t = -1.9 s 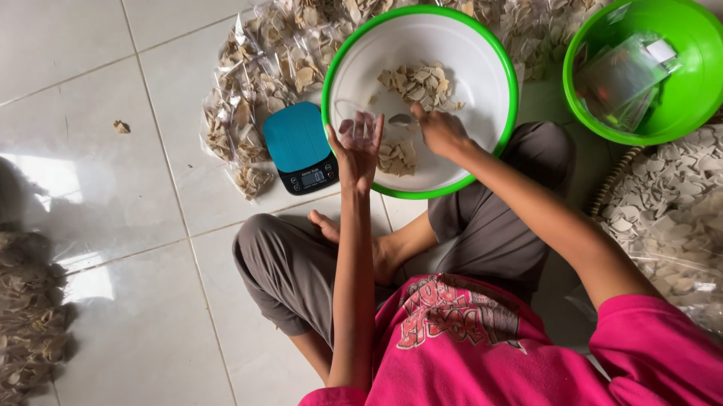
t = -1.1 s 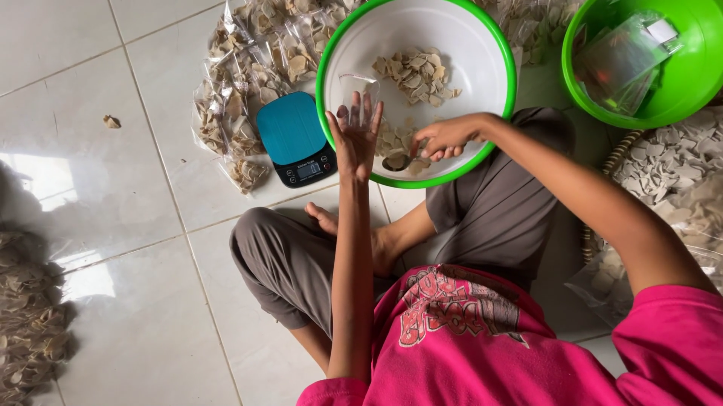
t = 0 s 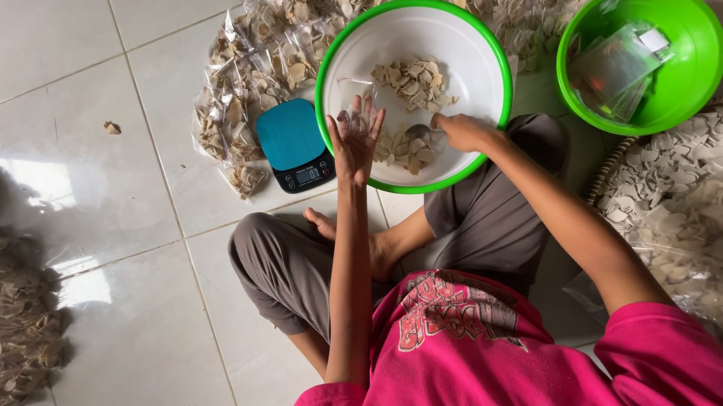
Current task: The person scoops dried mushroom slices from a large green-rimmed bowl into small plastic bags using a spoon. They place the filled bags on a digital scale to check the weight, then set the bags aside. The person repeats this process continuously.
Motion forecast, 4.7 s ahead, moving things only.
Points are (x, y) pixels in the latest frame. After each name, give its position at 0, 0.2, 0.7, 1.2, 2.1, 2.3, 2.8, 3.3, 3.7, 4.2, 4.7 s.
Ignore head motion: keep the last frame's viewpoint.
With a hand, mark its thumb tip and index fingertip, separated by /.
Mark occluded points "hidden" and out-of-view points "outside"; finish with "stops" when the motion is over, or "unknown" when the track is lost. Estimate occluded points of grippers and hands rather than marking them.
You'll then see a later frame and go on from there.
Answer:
metal spoon: (424, 131) (423, 160) (427, 147) (377, 76) (419, 78) (424, 78) (445, 129) (397, 159) (402, 168) (433, 116) (412, 98)
small clear plastic bag: (356, 103) (356, 100) (362, 101) (369, 100) (389, 100) (400, 100) (362, 103) (361, 115) (367, 116) (377, 106) (388, 117)
left hand: (326, 115)/(343, 121) (325, 115)/(342, 120) (332, 114)/(346, 117) (359, 126)/(353, 105) (396, 123)/(375, 96) (392, 110)/(391, 107) (390, 127)/(345, 96) (392, 127)/(376, 117) (391, 123)/(376, 112) (396, 133)/(380, 102) (406, 145)/(376, 113)
right hand: (445, 135)/(436, 129) (443, 154)/(433, 157) (447, 138)/(433, 144) (414, 78)/(396, 75) (402, 120)/(433, 110) (422, 114)/(444, 112) (458, 135)/(459, 121) (406, 162)/(399, 161) (417, 164)/(405, 164) (447, 114)/(427, 117) (443, 75)/(422, 91)

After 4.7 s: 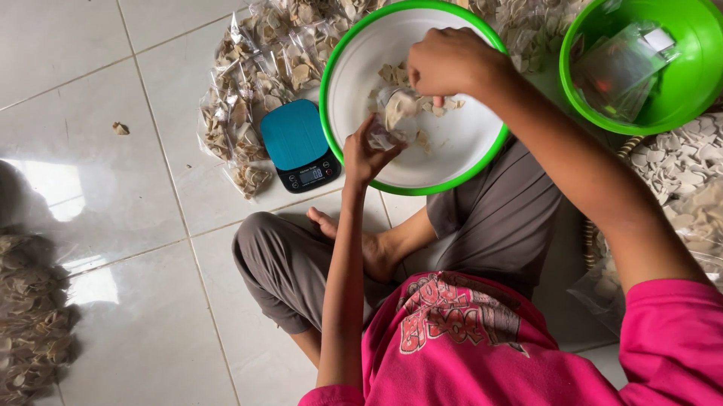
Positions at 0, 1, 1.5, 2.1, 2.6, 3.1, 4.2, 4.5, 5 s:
metal spoon: (411, 99) (438, 122) (402, 112) (406, 164) (431, 123) (402, 101) (435, 105) (429, 89) (431, 88)
small clear plastic bag: (389, 118) (367, 109) (365, 112) (367, 116) (372, 115) (381, 115) (370, 111) (390, 120) (391, 128)
left hand: (406, 145)/(377, 114) (393, 127)/(377, 104) (385, 121)/(373, 105) (387, 127)/(364, 100) (388, 131)/(375, 103) (401, 138)/(382, 114) (374, 116)/(378, 103) (400, 126)/(393, 128) (401, 136)/(394, 126)
right hand: (441, 77)/(421, 93) (454, 131)/(452, 125) (421, 121)/(408, 114) (426, 161)/(413, 166) (456, 109)/(435, 124) (427, 85)/(432, 113) (449, 124)/(458, 125) (405, 141)/(431, 128) (411, 129)/(438, 126)

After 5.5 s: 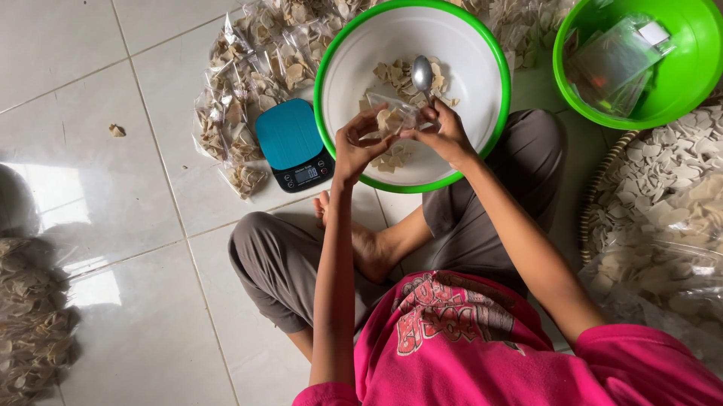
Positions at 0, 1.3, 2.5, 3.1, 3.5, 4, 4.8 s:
left hand: (405, 137)/(390, 111) (379, 125)/(381, 120) (399, 137)/(390, 118) (389, 129)/(384, 100) (396, 136)/(381, 108) (400, 129)/(385, 112) (408, 144)/(391, 108)

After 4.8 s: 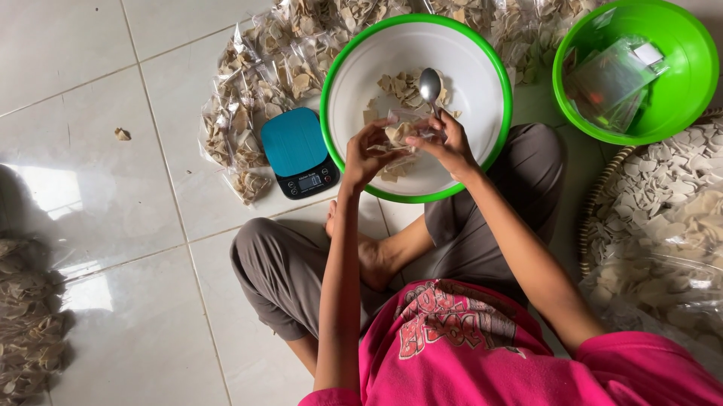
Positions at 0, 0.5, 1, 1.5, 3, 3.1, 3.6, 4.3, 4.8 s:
metal spoon: (430, 92) (423, 98) (425, 95) (430, 93) (430, 91) (430, 92) (430, 92) (425, 93) (479, 79)
small clear plastic bag: (403, 130) (404, 136) (400, 139) (405, 138) (401, 130) (400, 130) (398, 129) (391, 125) (389, 124)
left hand: (411, 156)/(396, 121) (403, 144)/(395, 137) (390, 131)/(398, 125) (392, 129)/(399, 125) (404, 146)/(389, 119) (402, 145)/(389, 116) (395, 147)/(386, 114) (400, 139)/(385, 114) (400, 141)/(387, 112)
right hand: (405, 139)/(434, 130) (403, 150)/(430, 134) (407, 149)/(432, 134) (406, 149)/(432, 132) (413, 147)/(433, 131) (413, 145)/(433, 132) (407, 145)/(432, 131) (402, 150)/(426, 131) (441, 106)/(455, 115)

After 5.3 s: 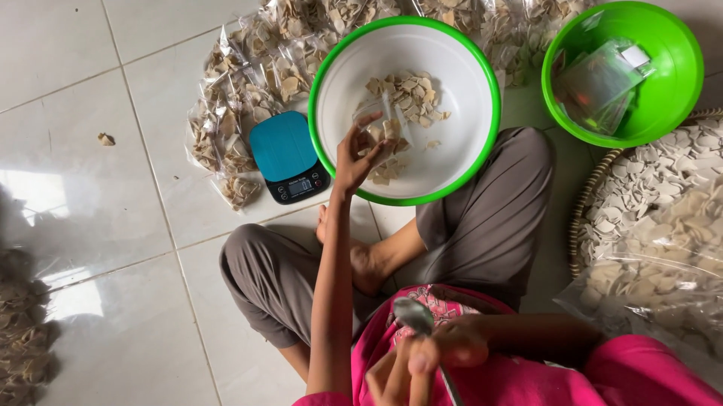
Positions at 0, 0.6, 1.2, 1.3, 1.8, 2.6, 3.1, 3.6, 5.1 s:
metal spoon: (432, 347) (480, 324) (411, 127) (406, 124) (392, 175) (413, 96) (424, 112) (413, 179) (412, 149)
small clear plastic bag: (383, 127) (383, 126) (365, 116) (364, 117) (371, 121) (372, 121) (364, 119) (373, 117) (263, 127)
left hand: (388, 141)/(382, 116) (386, 140)/(374, 109) (375, 127)/(354, 104) (378, 129)/(351, 103) (375, 130)/(364, 113) (392, 139)/(374, 110) (381, 135)/(361, 113) (389, 137)/(366, 110) (269, 137)/(240, 120)
right hand: (417, 365)/(423, 404) (472, 325)/(473, 340) (419, 135)/(422, 140) (417, 130)/(418, 135) (405, 172)/(407, 180) (427, 91)/(430, 109) (443, 105)/(440, 121) (426, 175)/(425, 188) (437, 154)/(425, 150)

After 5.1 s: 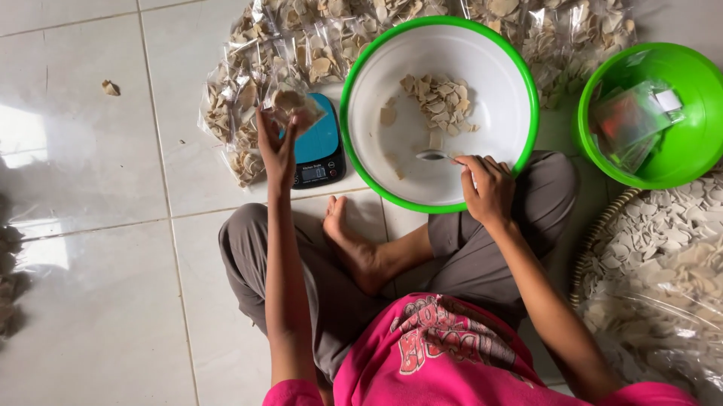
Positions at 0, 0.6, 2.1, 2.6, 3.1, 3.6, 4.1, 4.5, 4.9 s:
metal spoon: (441, 157) (435, 159) (436, 159) (445, 125) (435, 115) (440, 137) (454, 138) (463, 122) (474, 143)
small clear plastic bag: (291, 107) (303, 125) (296, 127) (352, 124) (388, 133) (408, 147) (414, 145) (411, 139) (313, 132)
left hand: (296, 119)/(269, 96) (299, 128)/(282, 114) (275, 128)/(276, 122) (329, 116)/(345, 105) (374, 117)/(386, 112) (400, 126)/(414, 121) (405, 131)/(417, 126) (394, 135)/(412, 118) (286, 127)/(293, 111)
right hand: (466, 166)/(454, 161) (462, 167)/(449, 163) (460, 170)/(449, 164) (472, 138)/(460, 126) (470, 114)/(462, 112) (461, 135)/(455, 135) (471, 133)/(458, 132) (486, 116)/(473, 117) (491, 142)/(482, 138)

